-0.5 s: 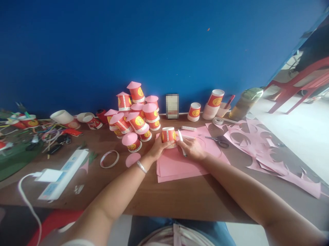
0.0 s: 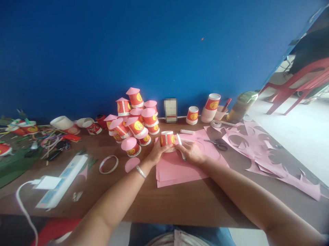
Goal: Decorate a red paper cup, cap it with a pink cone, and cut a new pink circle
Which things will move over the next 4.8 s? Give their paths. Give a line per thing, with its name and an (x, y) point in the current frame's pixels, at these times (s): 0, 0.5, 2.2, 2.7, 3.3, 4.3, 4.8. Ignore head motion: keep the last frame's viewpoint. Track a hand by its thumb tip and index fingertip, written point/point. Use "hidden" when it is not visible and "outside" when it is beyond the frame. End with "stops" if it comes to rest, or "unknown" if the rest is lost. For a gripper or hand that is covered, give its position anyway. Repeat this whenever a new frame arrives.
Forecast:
left hand: (173, 145)/(172, 139) (173, 146)/(173, 139) (164, 135)/(168, 136) unknown

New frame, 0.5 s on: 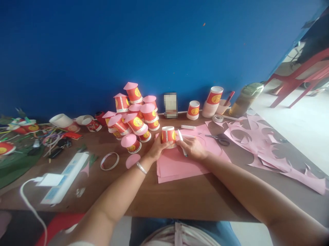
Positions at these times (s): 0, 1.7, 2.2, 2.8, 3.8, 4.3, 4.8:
left hand: (174, 143)/(173, 136) (164, 132)/(168, 133) unknown

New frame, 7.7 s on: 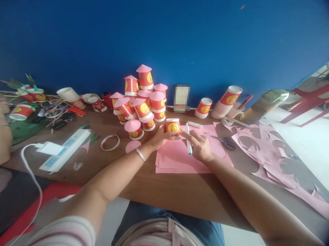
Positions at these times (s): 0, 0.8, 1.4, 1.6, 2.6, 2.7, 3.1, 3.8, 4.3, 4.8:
white marker with green end: (188, 138) (189, 143) (192, 147) (192, 148) (188, 148) (188, 148) (189, 147) (188, 149) (190, 149) (191, 148)
left hand: (178, 132)/(179, 129) (180, 137)/(180, 131) (181, 138)/(180, 130) stops
right hand: (187, 137)/(179, 133) (182, 142)/(178, 138) (185, 140)/(184, 141) (186, 140)/(183, 143) (183, 141)/(180, 144) (184, 140)/(180, 143) (187, 141)/(180, 143) (184, 141)/(180, 144) (187, 140)/(182, 144) (188, 140)/(184, 144)

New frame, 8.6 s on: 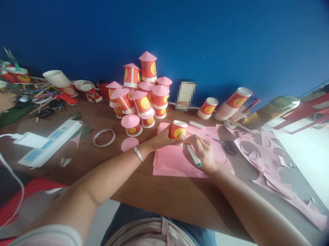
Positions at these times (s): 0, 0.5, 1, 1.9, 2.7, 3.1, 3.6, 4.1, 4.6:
white marker with green end: (191, 151) (191, 151) (189, 153) (188, 153) (191, 154) (191, 153) (195, 153) (191, 137) (190, 142)
left hand: (186, 142)/(183, 130) (187, 143)/(183, 131) (186, 144)/(181, 130) (186, 142)/(180, 131) (184, 141)/(180, 129) (184, 141)/(181, 129) (183, 140)/(181, 129) (178, 135)/(180, 129) (178, 135)/(180, 127)
right hand: (190, 143)/(184, 146) (189, 142)/(184, 146) (185, 143)/(182, 147) (185, 144)/(182, 148) (188, 145)/(184, 149) (188, 144)/(184, 148) (190, 141)/(185, 142) (191, 139)/(185, 131) (190, 140)/(183, 136)

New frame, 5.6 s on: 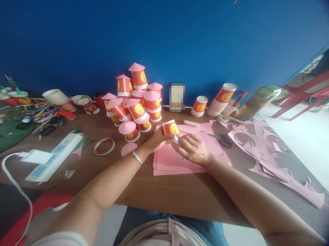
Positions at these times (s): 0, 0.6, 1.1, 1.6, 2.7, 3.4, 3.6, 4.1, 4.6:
white marker with green end: (179, 146) (183, 149) (186, 150) (184, 150) stops
left hand: (176, 136)/(174, 133) (174, 137)/(175, 132) (176, 139)/(175, 132) (177, 139)/(177, 132) (178, 140)/(176, 131) (179, 140)/(177, 129) (179, 141)/(177, 130) stops

